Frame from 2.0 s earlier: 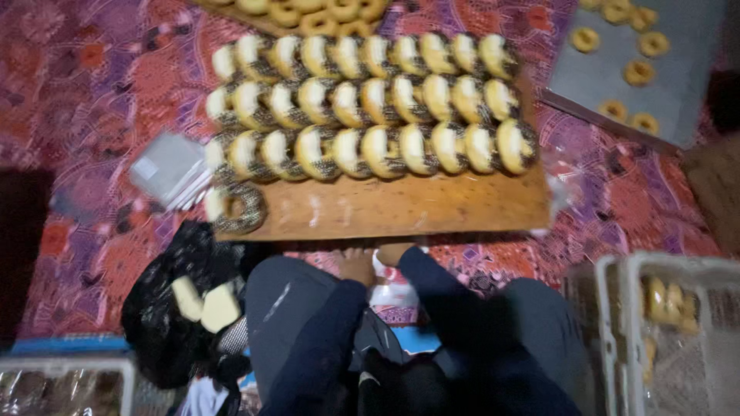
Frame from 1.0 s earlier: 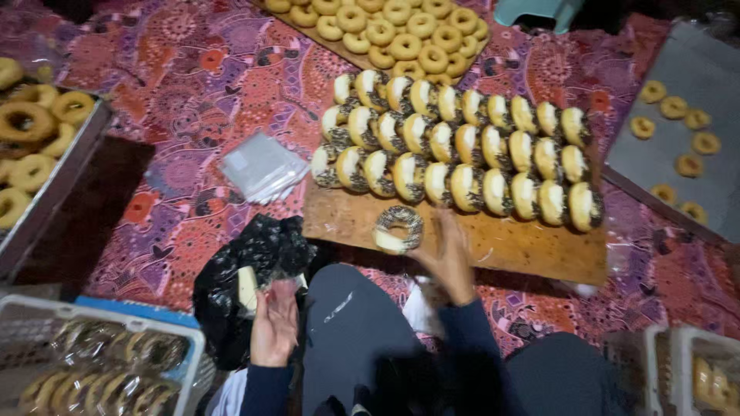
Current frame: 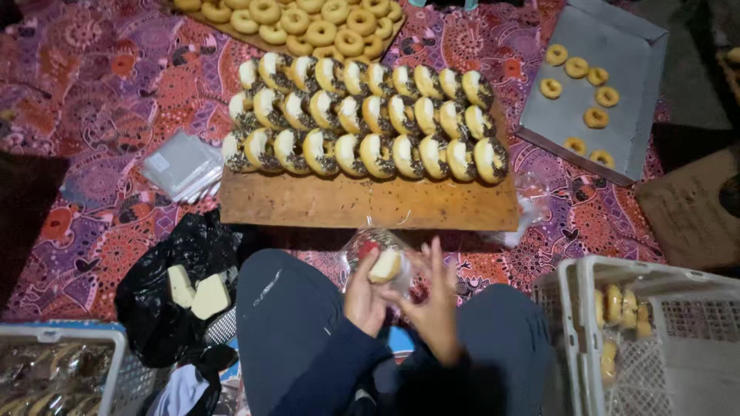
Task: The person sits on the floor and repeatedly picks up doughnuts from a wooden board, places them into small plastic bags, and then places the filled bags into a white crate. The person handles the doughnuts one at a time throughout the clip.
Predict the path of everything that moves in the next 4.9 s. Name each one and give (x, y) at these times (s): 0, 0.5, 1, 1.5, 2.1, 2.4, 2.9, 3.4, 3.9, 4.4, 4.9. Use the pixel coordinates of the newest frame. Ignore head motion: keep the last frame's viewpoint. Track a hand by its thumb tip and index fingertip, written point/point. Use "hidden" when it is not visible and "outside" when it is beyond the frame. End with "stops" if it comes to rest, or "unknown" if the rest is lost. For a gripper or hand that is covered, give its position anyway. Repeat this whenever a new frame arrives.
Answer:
cream and chocolate sprinkle doughnut: (379, 261) (414, 337) (400, 368) (300, 247) (335, 312) (330, 308) (279, 251) (302, 270) (438, 242) (450, 240) (450, 240)
small clear plastic bag with red logo: (373, 257) (418, 325) (401, 362) (294, 253) (324, 303) (320, 300) (274, 251) (300, 269) (438, 241) (450, 240) (450, 240)
small clear plastic bag with red logo: hidden hidden hidden hidden hidden hidden hidden hidden (382, 254) (387, 263) (389, 240)
left hand: (371, 252)/(384, 250) (407, 298)/(415, 293) (425, 364)/(444, 359) (276, 283)/(268, 278) (306, 292)/(309, 287) (287, 288)/(292, 274) (264, 280)/(261, 278) (285, 294)/(284, 285) (385, 257)/(379, 240) (379, 269)/(367, 240) (383, 250)/(349, 221)
right hand: (387, 294)/(439, 241) (432, 311)/(424, 287) (418, 360)/(410, 342) (323, 270)/(320, 269) (349, 262)/(338, 269) (348, 257)/(339, 262) (309, 245)/(304, 246) (327, 257)/(322, 252) (441, 241)/(449, 238) (375, 235)/(371, 223) (409, 262)/(396, 228)

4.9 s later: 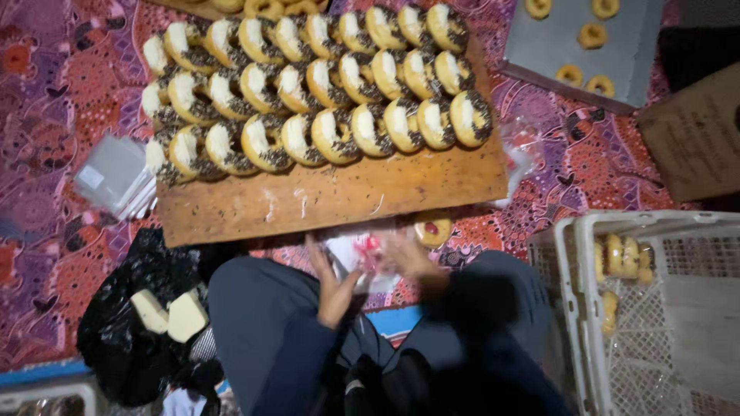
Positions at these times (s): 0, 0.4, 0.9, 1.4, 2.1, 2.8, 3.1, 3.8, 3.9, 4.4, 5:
cream and chocolate sprinkle doughnut: (471, 118) (462, 128) (472, 187) (406, 260) (407, 263) (397, 309) (417, 366) (333, 326) (303, 301) (283, 298) (443, 227)
small clear plastic bag with red logo: (364, 254) (311, 255) (339, 240) (379, 244) (386, 251) (392, 296) (415, 355) (335, 324) (305, 299) (284, 298) (443, 227)
left hand: (359, 267)/(315, 240) (281, 237)/(303, 225) (310, 230)/(334, 223) (362, 249)/(361, 233) (382, 262)/(388, 246) (386, 308)/(380, 284) (399, 351)/(406, 337) (281, 319)/(291, 308) (259, 319)/(263, 311) (264, 331)/(262, 318) (593, 410)/(577, 396)
right hand: (390, 278)/(371, 237) (444, 134)/(513, 124) (450, 198)/(535, 191) (396, 293)/(485, 237) (395, 297)/(475, 239) (411, 283)/(403, 274) (417, 339)/(421, 330) (345, 281)/(328, 290) (318, 284)/(310, 288) (310, 293)/(311, 282) (576, 171)/(602, 168)

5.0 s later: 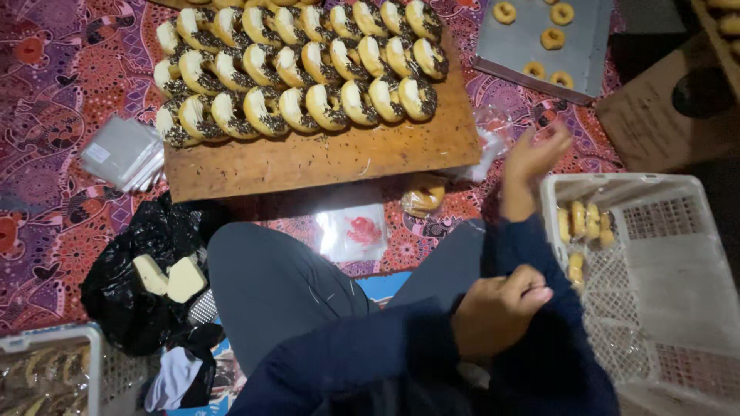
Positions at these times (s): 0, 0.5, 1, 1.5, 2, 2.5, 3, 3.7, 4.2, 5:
cream and chocolate sprinkle doughnut: (417, 98) (417, 98) (417, 98) (417, 98) (417, 98) (417, 98) (424, 130) (372, 214) (379, 258) (366, 322)
small clear plastic bag with red logo: hidden hidden hidden (363, 234) (365, 233) (280, 200) (269, 226) (354, 204) (372, 250) (365, 322)
left hand: (545, 297)/(532, 290) (360, 161)/(342, 141) outside (340, 220)/(315, 211) (354, 236)/(343, 199) (282, 204)/(277, 187) (239, 206)/(264, 198) (351, 204)/(338, 194) (353, 235)/(361, 228) (343, 287)/(370, 272)
right hand: (535, 133)/(556, 128) (452, 160)/(444, 148) unknown

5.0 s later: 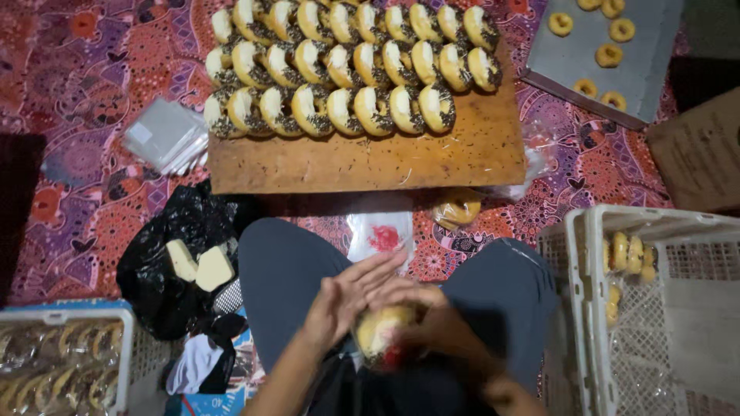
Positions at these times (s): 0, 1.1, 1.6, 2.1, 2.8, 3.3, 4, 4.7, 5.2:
cream and chocolate sprinkle doughnut: (452, 217) (448, 217) (660, 305) (632, 301) stops
cream and chocolate sprinkle doughnut: (459, 208) (457, 206) (683, 306) (650, 303) stops
cream and chocolate sprinkle doughnut: (387, 335) (458, 203) (701, 311) (664, 307) stops
cream and chocolate sprinkle doughnut: (437, 109) (437, 109) (437, 109) (437, 109) (437, 109) (437, 109) (458, 155) (395, 211) (400, 257)
small clear plastic bag with red logo: (452, 217) (448, 217) (659, 305) (632, 301) stops
small clear plastic bag with red logo: (459, 208) (456, 207) (682, 307) (650, 303) stops
small clear plastic bag with red logo: (387, 335) (458, 203) (700, 311) (664, 307) stops
small clear plastic bag with red logo: hidden hidden (389, 227) (389, 227) (389, 241) (345, 227) (351, 204) (380, 205) (394, 249)
left hand: (375, 303)/(402, 290) (442, 201)/(439, 201) (397, 246)/(396, 231) (353, 219)/(348, 211) (373, 244)/(362, 206) (320, 211)/(342, 207) (315, 195)/(337, 186) (382, 204)/(382, 199) (378, 228)/(385, 220)
right hand: (395, 339)/(385, 323) (471, 200)/(462, 198) (655, 315)/(731, 302) (483, 241)/(481, 237) (367, 218)/(362, 196) (395, 233)/(389, 214) (439, 172)/(506, 145) (394, 240)/(453, 172) (416, 228)/(408, 215)

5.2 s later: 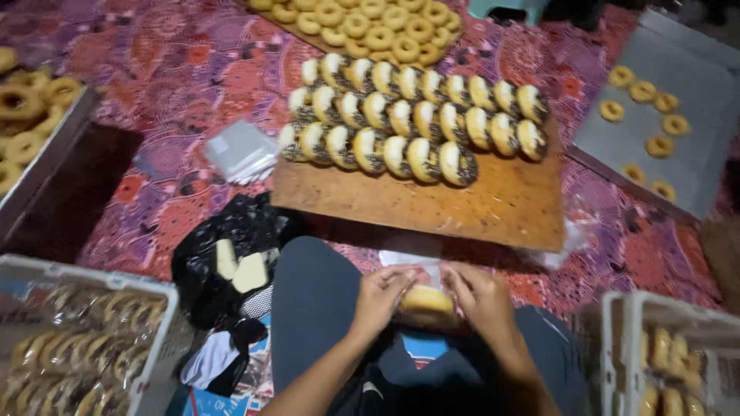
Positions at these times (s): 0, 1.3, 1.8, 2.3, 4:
cream and chocolate sprinkle doughnut: (425, 304) hidden (339, 265) (459, 261) hidden
small clear plastic bag with red logo: (423, 295) hidden (338, 264) (459, 260) hidden
small clear plastic bag with red logo: hidden hidden hidden (404, 272) (351, 255)
left hand: (410, 271)/(417, 265) (399, 362)/(427, 354) (315, 292)/(312, 291) (397, 284)/(388, 253) (340, 237)/(357, 237)
right hand: (447, 278)/(441, 264) (433, 359)/(417, 326) (372, 282)/(367, 283) (460, 260)/(463, 252) (439, 223)/(458, 207)

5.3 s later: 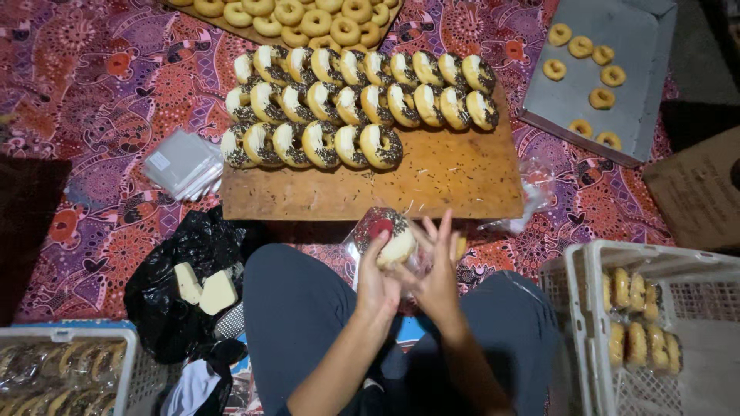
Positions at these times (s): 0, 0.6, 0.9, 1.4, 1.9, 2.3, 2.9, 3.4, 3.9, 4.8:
cream and chocolate sprinkle doughnut: (388, 239) (420, 324) (384, 305) (332, 278) (376, 274) (464, 244) stops
cream and chocolate sprinkle doughnut: (380, 146) (380, 146) (380, 146) (380, 146) (380, 146) (380, 146) (380, 146) (392, 154) (415, 189) (410, 254)
small clear plastic bag with red logo: (379, 237) (417, 318) (382, 302) (331, 278) (376, 274) (464, 244) stops
small clear plastic bag with red logo: (388, 259) (388, 259) (388, 259) (388, 259) (388, 259) (387, 268) (393, 266) (304, 250) (338, 236) (394, 243)
left hand: (380, 235)/(388, 231) (405, 294)/(414, 301) (408, 353)/(420, 347) (307, 285)/(307, 282) (344, 301)/(338, 282) (381, 274)/(364, 236) (374, 265)/(367, 234) (281, 241)/(302, 233) (307, 232)/(328, 222) (388, 243)/(392, 231)
right hand: (395, 272)/(458, 214) (430, 303)/(426, 285) (462, 313)/(450, 267) (359, 256)/(349, 263) (403, 266)/(403, 258) (393, 243)/(391, 227) (379, 253)/(380, 251) (382, 164)/(431, 139) (399, 212)/(458, 179) (395, 272)/(468, 222)

